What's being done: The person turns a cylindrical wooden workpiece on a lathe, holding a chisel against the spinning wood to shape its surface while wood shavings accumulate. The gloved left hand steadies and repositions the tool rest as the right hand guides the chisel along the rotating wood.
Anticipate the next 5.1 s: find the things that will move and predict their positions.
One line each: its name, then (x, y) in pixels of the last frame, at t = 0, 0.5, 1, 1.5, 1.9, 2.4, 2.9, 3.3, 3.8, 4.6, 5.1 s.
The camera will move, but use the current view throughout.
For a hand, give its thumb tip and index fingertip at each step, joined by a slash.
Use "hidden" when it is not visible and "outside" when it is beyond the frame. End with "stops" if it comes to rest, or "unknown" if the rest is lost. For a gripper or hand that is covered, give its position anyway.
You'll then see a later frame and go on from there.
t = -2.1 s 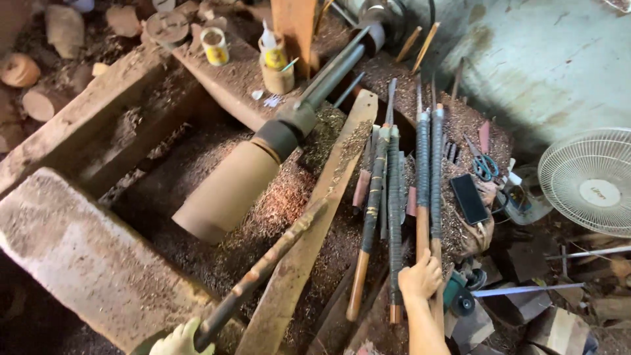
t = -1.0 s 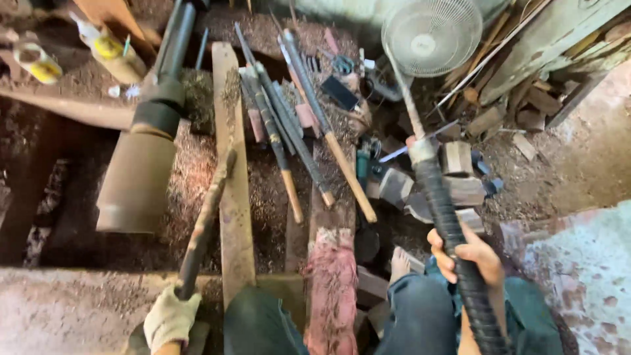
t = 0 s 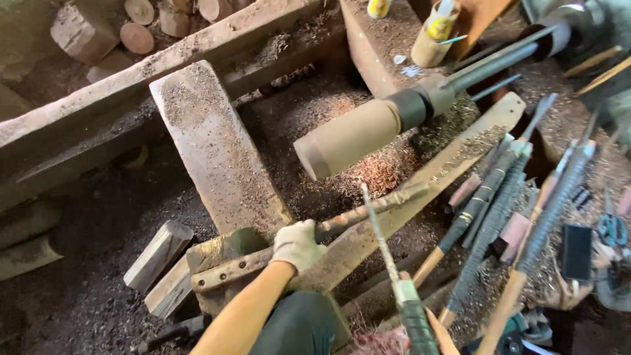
long chisel with black-wrapped handle: (415, 318) (408, 302) (385, 301) (388, 291) (397, 286) (381, 294) (374, 299) (386, 293) (401, 282) (375, 302) (384, 297)
left hand: (325, 248)/(311, 234) (346, 226)/(366, 205) (351, 227)/(358, 217) (349, 221)/(353, 214) (346, 225)/(351, 217) (353, 217)/(354, 212) (345, 225)/(354, 216) stops
right hand: (418, 339)/(412, 315) (415, 331)/(412, 295) (386, 338)/(401, 288) (397, 328)/(397, 281) (411, 323)/(403, 275) (380, 328)/(388, 285) (370, 331)/(384, 288) (391, 326)/(394, 281) (421, 312)/(406, 275) (372, 337)/(386, 293) (389, 333)/(392, 287)

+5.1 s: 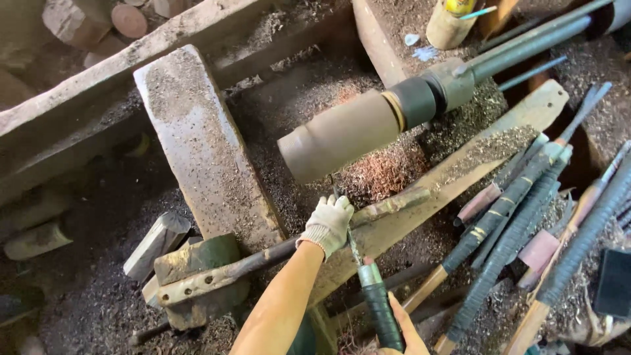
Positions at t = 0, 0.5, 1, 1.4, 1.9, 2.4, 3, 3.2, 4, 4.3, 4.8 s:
long chisel with black-wrapped handle: (378, 303) (395, 293) (393, 286) (380, 302) (379, 300) (390, 292) (397, 290) (390, 293) (382, 300) (385, 295) (392, 287)
right hand: (377, 343)/(389, 292) (402, 333)/(403, 282) (403, 333)/(403, 276) (377, 341)/(390, 290) (378, 342)/(390, 293) (398, 334)/(398, 284) (414, 329)/(405, 282) (398, 336)/(401, 288) (390, 328)/(393, 297) (397, 325)/(395, 293) (409, 307)/(401, 279)

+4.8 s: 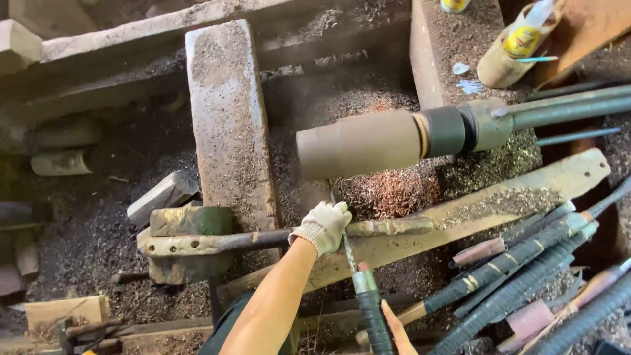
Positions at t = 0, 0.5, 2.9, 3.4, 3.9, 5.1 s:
long chisel with black-wrapped handle: (371, 309) (377, 310) (384, 317) (349, 333) (359, 328) hidden
tool rest bar on wooden block: (274, 238) (275, 238) (271, 242) (261, 247) (261, 247) (263, 230)
left hand: (333, 234)/(340, 226) (333, 235)/(342, 227) (333, 242)/(339, 230) (331, 246)/(338, 237) (322, 248)/(333, 235) (278, 238)/(279, 228)
right hand: (380, 333)/(382, 304) (385, 341)/(388, 305) outside/(391, 309) outside/(366, 327) outside/(373, 320) unknown

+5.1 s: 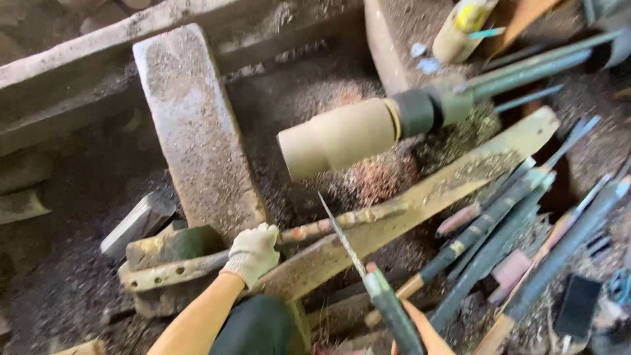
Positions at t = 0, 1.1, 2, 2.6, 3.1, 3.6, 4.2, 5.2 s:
long chisel with black-wrapped handle: hidden (383, 319) (372, 345) (366, 329) (376, 318) (387, 312) (359, 323) (385, 316)
tool rest bar on wooden block: (256, 247) (277, 249) (275, 251) stops
left hand: (273, 251)/(272, 241) (345, 229)/(360, 221) (338, 234)/(372, 223) (348, 233)/(357, 224) (349, 228)/(353, 222) (345, 233)/(352, 225) (356, 227)/(357, 221) (343, 243)/(351, 232)

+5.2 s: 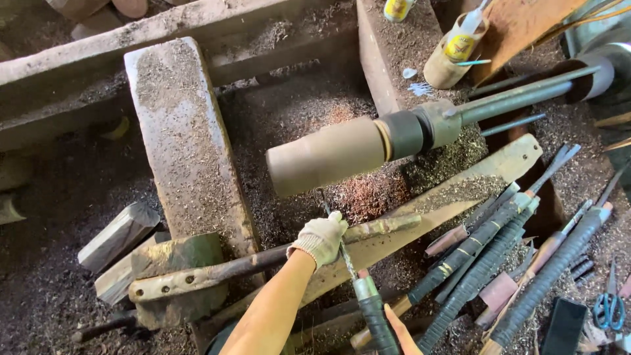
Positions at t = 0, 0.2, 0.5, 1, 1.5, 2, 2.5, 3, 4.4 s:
long chisel with black-wrapped handle: (375, 314) (372, 314) (362, 320) (358, 320) (369, 312) (377, 306) (362, 318) stops
left hand: (330, 244)/(338, 233) (331, 242)/(339, 233) (338, 240)/(342, 228) (346, 228)/(342, 225) (330, 238)/(338, 228) (333, 236)/(337, 227) (334, 238)/(343, 228) (331, 239)/(344, 227) (328, 242)/(341, 228)
right hand: (381, 346)/(385, 310) (378, 343)/(383, 309) (366, 345)/(374, 317) (358, 350)/(370, 317) (384, 324)/(369, 308) (382, 347)/(385, 298) (360, 348)/(373, 313) (366, 348)/(371, 316) (360, 343)/(371, 311)

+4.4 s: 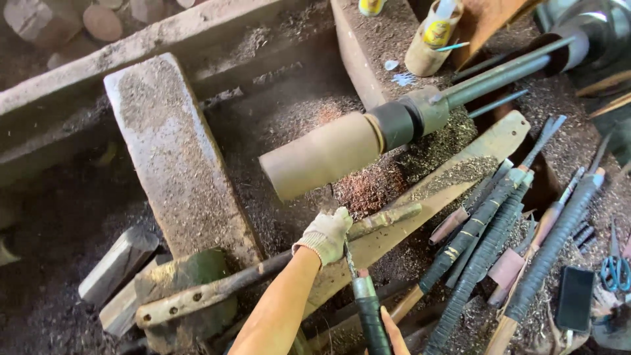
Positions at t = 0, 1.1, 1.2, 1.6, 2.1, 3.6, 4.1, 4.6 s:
long chisel with black-wrapped handle: (370, 314) (389, 303) (391, 302) (386, 306) (370, 316) (394, 302) hidden hidden
tool rest bar on wooden block: (268, 267) (276, 265) (276, 268) (274, 266) (272, 269) (270, 272) (255, 262) (253, 240)
left hand: (333, 243)/(345, 228) (339, 240)/(340, 229) (337, 243)/(338, 234) (342, 238)/(341, 229) (335, 247)/(342, 232) (332, 244)/(349, 216) (234, 274)/(253, 247) (281, 234)/(312, 217)
right hand: (374, 342)/(381, 308) (400, 328)/(397, 295) (403, 327)/(400, 294) (398, 330)/(396, 299) (379, 339)/(382, 311) (410, 324)/(406, 293) unknown

